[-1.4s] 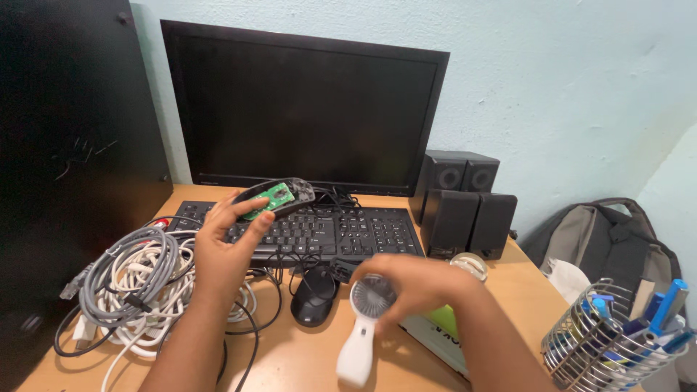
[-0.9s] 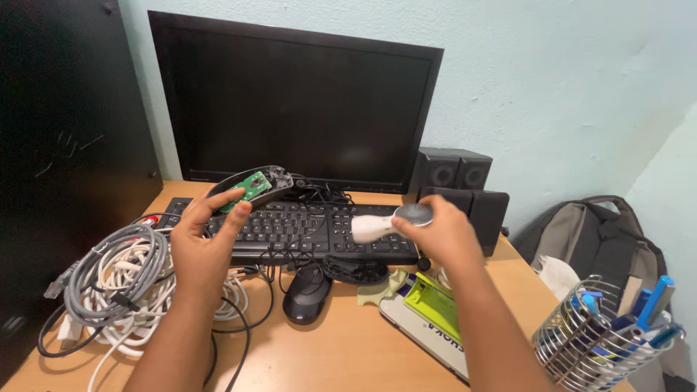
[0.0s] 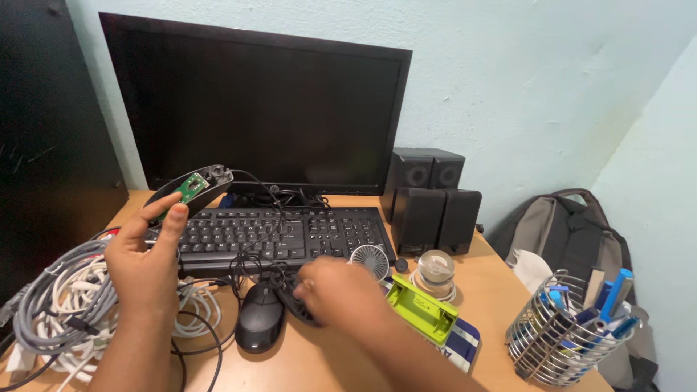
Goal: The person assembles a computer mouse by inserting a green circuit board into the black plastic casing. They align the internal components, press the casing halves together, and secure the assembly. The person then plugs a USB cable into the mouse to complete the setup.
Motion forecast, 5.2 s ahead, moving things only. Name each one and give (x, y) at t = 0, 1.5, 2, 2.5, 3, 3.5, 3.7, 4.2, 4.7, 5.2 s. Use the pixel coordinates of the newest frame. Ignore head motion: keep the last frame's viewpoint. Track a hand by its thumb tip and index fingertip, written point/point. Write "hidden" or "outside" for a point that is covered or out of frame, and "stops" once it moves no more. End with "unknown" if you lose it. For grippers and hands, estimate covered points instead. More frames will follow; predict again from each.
wired black mouse base with green circuit board: (191, 191) (278, 242) (280, 241) (285, 241) (285, 245) (286, 243) (286, 245) (285, 244) (279, 236) (260, 223)
black mouse scroll wheel: (401, 265) (308, 233) (310, 237) (314, 232) (312, 236) (311, 237) (311, 240) (309, 238) (305, 227) (288, 207)
left hand: (185, 207)/(179, 196) (278, 266)/(272, 242) (278, 262)/(273, 241) (281, 263)/(276, 241) (284, 270)/(279, 244) (285, 270)/(279, 243) (285, 268)/(279, 240) (281, 258)/(279, 235) (272, 250)/(268, 216) (254, 239)/(233, 197)
right hand: (305, 292)/(308, 284) (316, 246)/(316, 227) (317, 248)/(315, 229) (330, 233)/(323, 220) (328, 238)/(321, 224) (324, 239)/(319, 225) (324, 242)/(319, 227) (320, 241)/(315, 226) (347, 217)/(344, 210) (299, 336)/(305, 302)

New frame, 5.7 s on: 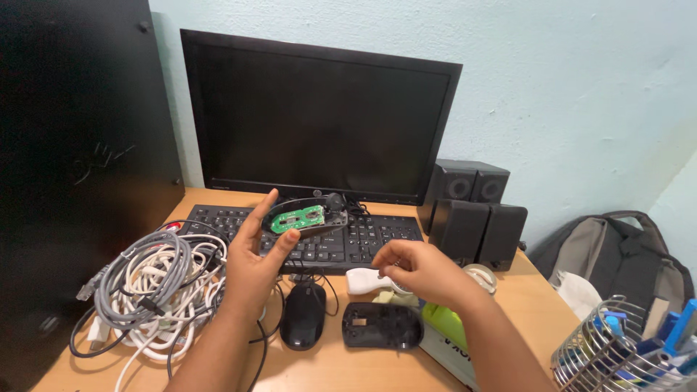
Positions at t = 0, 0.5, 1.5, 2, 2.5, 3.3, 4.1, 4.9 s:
wired black mouse base with green circuit board: (305, 219) (305, 219) (337, 244) (328, 237) (337, 247) (339, 249) (338, 244) (331, 240)
black mouse top cover: (382, 326) (371, 349) (361, 214) (409, 280) (414, 290) (414, 291) (425, 273) (412, 204)
black mouse scroll wheel: (334, 203) (336, 203) (372, 236) (361, 226) (370, 242) (369, 244) (369, 238) (361, 230)
left hand: (298, 231)/(275, 193) (300, 233)/(280, 195) (331, 262)/(320, 216) (320, 255)/(308, 209) (333, 267)/(322, 217) (337, 268)/(326, 220) (332, 261)/(322, 218) (329, 260)/(314, 214)
right hand: (386, 273)/(377, 269) (354, 383)/(337, 320) (396, 218)/(400, 209) (413, 233)/(400, 234) (381, 241)/(381, 235) (377, 246)/(382, 241) (418, 209)/(412, 220) (467, 185)/(445, 207)

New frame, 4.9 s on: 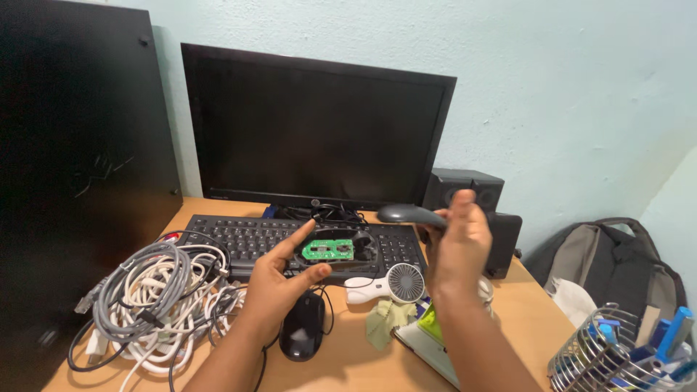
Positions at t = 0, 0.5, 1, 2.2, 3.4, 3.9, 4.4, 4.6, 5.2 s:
wired black mouse base with green circuit board: (332, 250) (337, 257) (338, 264) (332, 257) (337, 270) (340, 260) (340, 250) (339, 247) (341, 253)
black mouse top cover: (413, 216) (338, 237) (338, 245) (329, 242) (337, 262) (339, 251) (338, 234) (339, 234) (341, 241)
left hand: (331, 271)/(316, 225) (338, 274)/(312, 220) (338, 272)/(310, 220) (322, 256)/(305, 216) (320, 251)/(309, 269) (322, 253)/(324, 227) (319, 254)/(317, 218) (319, 254)/(314, 220) (325, 270)/(317, 231)
right hand: (467, 198)/(445, 218) (358, 235)/(379, 244) (346, 261)/(365, 241) (337, 276)/(333, 231) (342, 263)/(341, 248) (350, 256)/(347, 238) (353, 265)/(352, 230) (354, 263)/(357, 224) (358, 269)/(354, 231)

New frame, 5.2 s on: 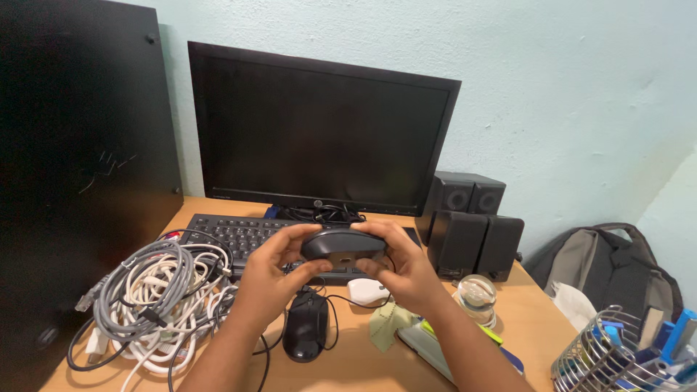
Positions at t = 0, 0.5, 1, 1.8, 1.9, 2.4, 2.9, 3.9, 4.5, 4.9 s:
wired black mouse base with green circuit board: (343, 250) (317, 220) (327, 239) (348, 284) (346, 278) (332, 263) (321, 230) (341, 256) (324, 247) (352, 290)
black mouse top cover: (343, 238) (334, 207) (327, 228) (349, 274) (347, 267) (333, 248) (336, 216) (348, 240) (324, 237) (353, 278)
left hand: (327, 267)/(318, 229) (289, 227)/(304, 229) (318, 248)/(303, 221) (337, 292)/(339, 258) (332, 287)/(333, 254) (309, 263)/(313, 239) (294, 238)/(305, 228) (312, 257)/(325, 239) (311, 255)/(301, 225) (335, 294)/(332, 256)
right hand: (359, 266)/(355, 229) (369, 244)/(356, 221) (326, 289)/(321, 279) (378, 250)/(381, 255) (396, 235)/(397, 240) (426, 214)/(416, 223) (333, 280)/(339, 274) (374, 257)/(369, 258) (350, 291)/(338, 288) (411, 240)/(400, 250)

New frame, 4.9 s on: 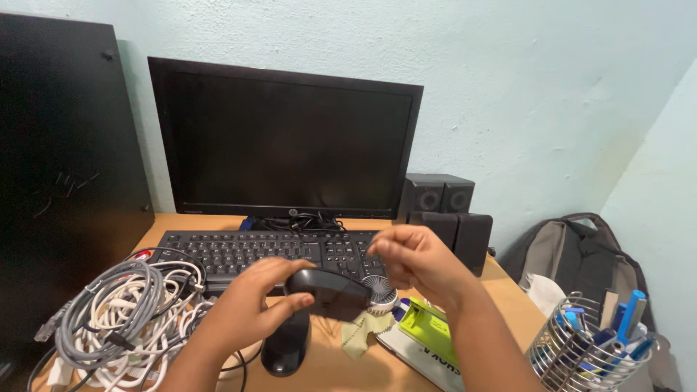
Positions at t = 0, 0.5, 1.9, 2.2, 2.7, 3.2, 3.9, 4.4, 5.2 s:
wired black mouse base with green circuit board: (328, 296) (290, 234) (290, 254) (327, 295) (294, 235) (240, 212) (197, 218) (274, 249) (325, 296)
black mouse top cover: (328, 284) (303, 222) (290, 242) (327, 282) (308, 223) (249, 198) (205, 203) (274, 240) (324, 286)
left hand: (310, 302)/(306, 264) (251, 246)/(275, 227) (277, 258)/(263, 233) (301, 293)/(311, 273) (262, 246)/(278, 243) (210, 231)/(229, 228) (182, 229)/(180, 230) (266, 256)/(252, 231) (308, 304)/(308, 267)
right hand: (382, 243)/(372, 253) (330, 281)/(332, 280) (321, 290)/(325, 292) (349, 258)/(342, 249) (311, 298)/(309, 287) (309, 284)/(298, 290) (409, 278)/(402, 297) (448, 200)/(434, 166) (365, 245)/(370, 240)

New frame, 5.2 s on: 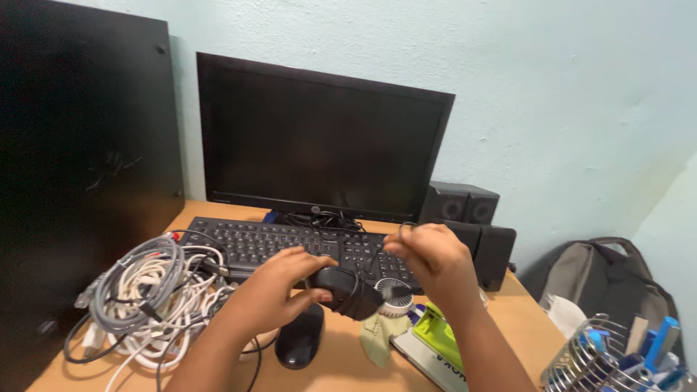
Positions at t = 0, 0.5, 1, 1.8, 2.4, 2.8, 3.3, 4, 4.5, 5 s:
wired black mouse base with green circuit board: (345, 293) (324, 235) (323, 251) (340, 259) (307, 235) (321, 239) (329, 240) (333, 242) stops
black mouse top cover: (345, 283) (332, 224) (320, 242) (346, 248) (305, 227) (319, 232) (326, 233) (330, 235) stops
left hand: (328, 299)/(332, 263) (291, 240)/(293, 224) (314, 256)/(298, 233) (312, 258)/(324, 245) (297, 241)/(282, 227) (312, 249)/(294, 231) (320, 249)/(304, 235) (324, 253)/(309, 244) (326, 255)/(312, 248) (326, 255)/(314, 252)
right hand: (389, 247)/(394, 243) (355, 265)/(353, 250) (335, 290)/(334, 281) (359, 271)/(365, 272) (333, 307)/(324, 270) (354, 265)/(347, 247) (367, 250)/(367, 233) (354, 257)/(357, 236) stops

